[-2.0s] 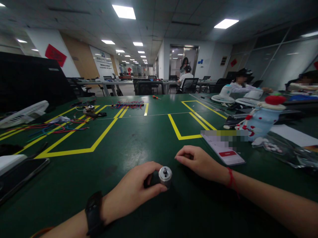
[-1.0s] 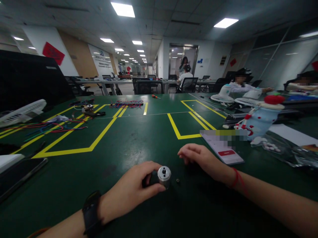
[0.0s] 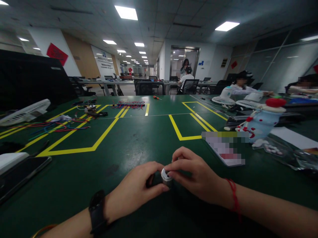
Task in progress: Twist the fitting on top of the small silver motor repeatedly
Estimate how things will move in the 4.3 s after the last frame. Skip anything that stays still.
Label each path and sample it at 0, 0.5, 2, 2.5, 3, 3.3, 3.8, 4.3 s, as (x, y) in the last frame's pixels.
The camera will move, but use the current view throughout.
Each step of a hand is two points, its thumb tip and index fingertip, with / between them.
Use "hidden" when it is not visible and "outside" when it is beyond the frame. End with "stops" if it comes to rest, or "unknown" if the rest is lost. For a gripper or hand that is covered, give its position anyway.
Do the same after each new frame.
small dark metal fitting: (166, 172) (168, 171) (168, 171) (180, 184) (167, 173) stops
right hand: (172, 175)/(165, 171) (186, 144)/(181, 147) (185, 170)/(181, 167) (185, 185)/(181, 179) (170, 175)/(167, 172) (172, 174)/(167, 172) (186, 144)/(182, 148) (174, 169)/(170, 165)

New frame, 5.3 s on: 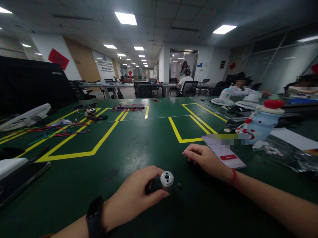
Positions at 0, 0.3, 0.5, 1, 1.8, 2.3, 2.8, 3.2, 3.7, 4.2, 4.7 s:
small dark metal fitting: (179, 186) (178, 186) (173, 169) (167, 174) (167, 173) (178, 186) (181, 188) (167, 176) stops
right hand: (185, 152)/(182, 156) (182, 190)/(179, 182) (175, 175)/(173, 171) (180, 156)/(175, 151) (170, 173)/(170, 170) (182, 188)/(179, 183) (183, 177)/(181, 173) (170, 182)/(168, 176) (169, 179)/(166, 176) (183, 149)/(181, 153) (175, 168)/(172, 168)

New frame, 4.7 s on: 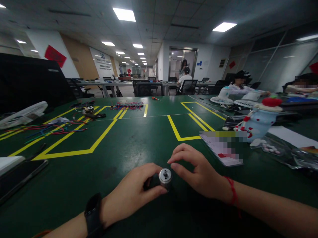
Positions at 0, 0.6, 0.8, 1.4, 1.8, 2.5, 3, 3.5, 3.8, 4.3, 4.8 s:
small dark metal fitting: (165, 172) (176, 185) (177, 185) (174, 170) (165, 173) (165, 173) (172, 171) (176, 183) (176, 183) (174, 173) (165, 173)
right hand: (173, 165)/(170, 165) (179, 187)/(176, 184) (180, 171)/(178, 169) (177, 174)/(174, 172) (172, 167)/(167, 163) (176, 167)/(174, 167) (175, 174)/(174, 171) (180, 159)/(180, 161) (179, 167)/(177, 167) (176, 177)/(176, 175) (170, 177)/(165, 174)

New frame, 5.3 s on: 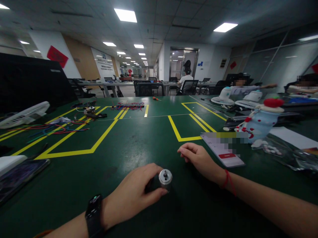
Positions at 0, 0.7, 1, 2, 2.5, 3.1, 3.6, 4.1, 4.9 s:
small dark metal fitting: (165, 173) (173, 171) (175, 184) (165, 173) (165, 172) (165, 172) (165, 172) (175, 187) (165, 173)
right hand: (179, 149)/(178, 153) (175, 172)/(174, 171) (178, 181)/(175, 177) (167, 177)/(164, 174) (182, 150)/(180, 152) (170, 167)/(169, 165) (180, 163)/(178, 163) (179, 187)/(176, 181) (179, 157)/(173, 153)

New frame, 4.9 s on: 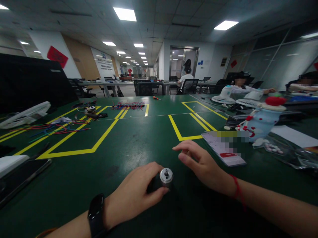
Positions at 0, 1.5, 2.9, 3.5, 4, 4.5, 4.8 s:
small dark metal fitting: (166, 172) (166, 172) (166, 172) (167, 171) (175, 183) (178, 182) (174, 171)
right hand: (180, 156)/(174, 152) (184, 149)/(181, 152) (181, 154)/(179, 154) (171, 173)/(168, 169) (179, 188)/(174, 183) (183, 156)/(179, 157) (177, 176)/(173, 174)

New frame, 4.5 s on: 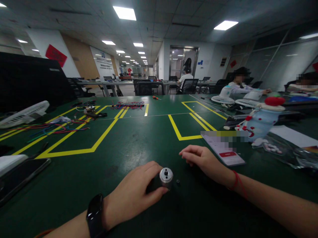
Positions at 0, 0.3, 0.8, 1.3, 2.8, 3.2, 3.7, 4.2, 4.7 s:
small dark metal fitting: (178, 182) (174, 171) (166, 171) (166, 171) (175, 182) (166, 171) (166, 172) (166, 172) (175, 182)
right hand: (183, 156)/(179, 157) (177, 176)/(173, 173) (178, 157)/(174, 158) (179, 158)/(178, 163) (179, 181)/(177, 178) (169, 173)/(167, 172) (180, 152)/(178, 157) (172, 170)/(167, 168) (179, 185)/(176, 182)

